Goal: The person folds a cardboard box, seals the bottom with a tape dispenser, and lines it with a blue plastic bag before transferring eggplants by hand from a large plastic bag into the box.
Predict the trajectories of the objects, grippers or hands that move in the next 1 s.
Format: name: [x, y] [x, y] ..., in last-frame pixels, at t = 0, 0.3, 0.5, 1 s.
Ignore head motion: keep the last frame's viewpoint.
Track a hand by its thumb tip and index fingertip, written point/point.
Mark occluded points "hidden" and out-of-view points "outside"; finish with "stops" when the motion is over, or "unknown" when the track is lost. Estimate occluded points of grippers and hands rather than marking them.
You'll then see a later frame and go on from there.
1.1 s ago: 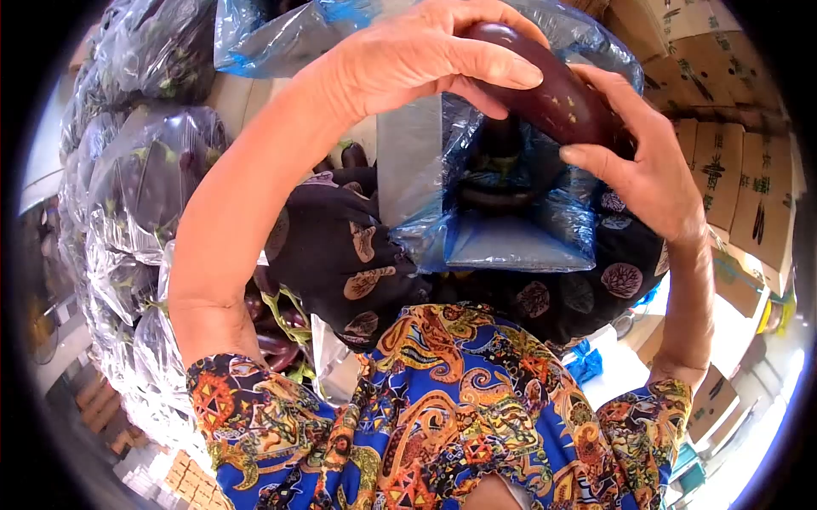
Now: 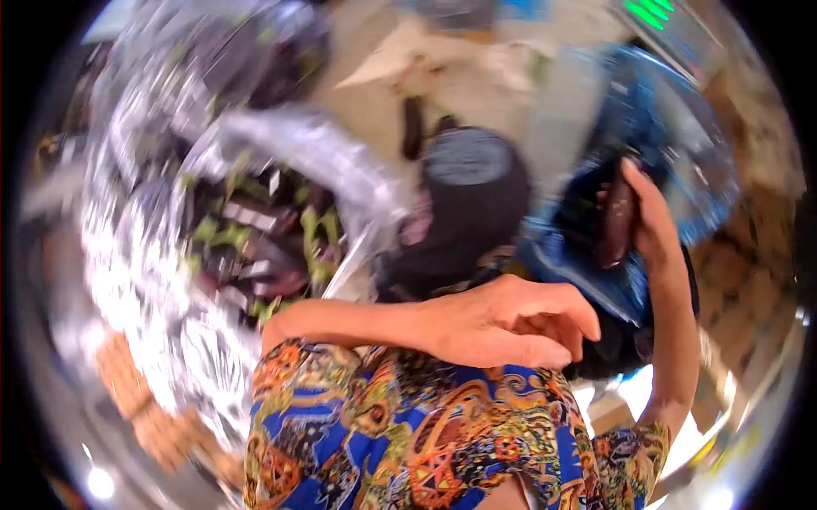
left hand: [559, 363]/[589, 335] [311, 232]/[315, 217] [259, 247]/[231, 249] [234, 233]/[197, 234]
right hand: [626, 162]/[614, 169] [574, 161]/[566, 150] [576, 165]/[571, 150] [588, 181]/[588, 172]

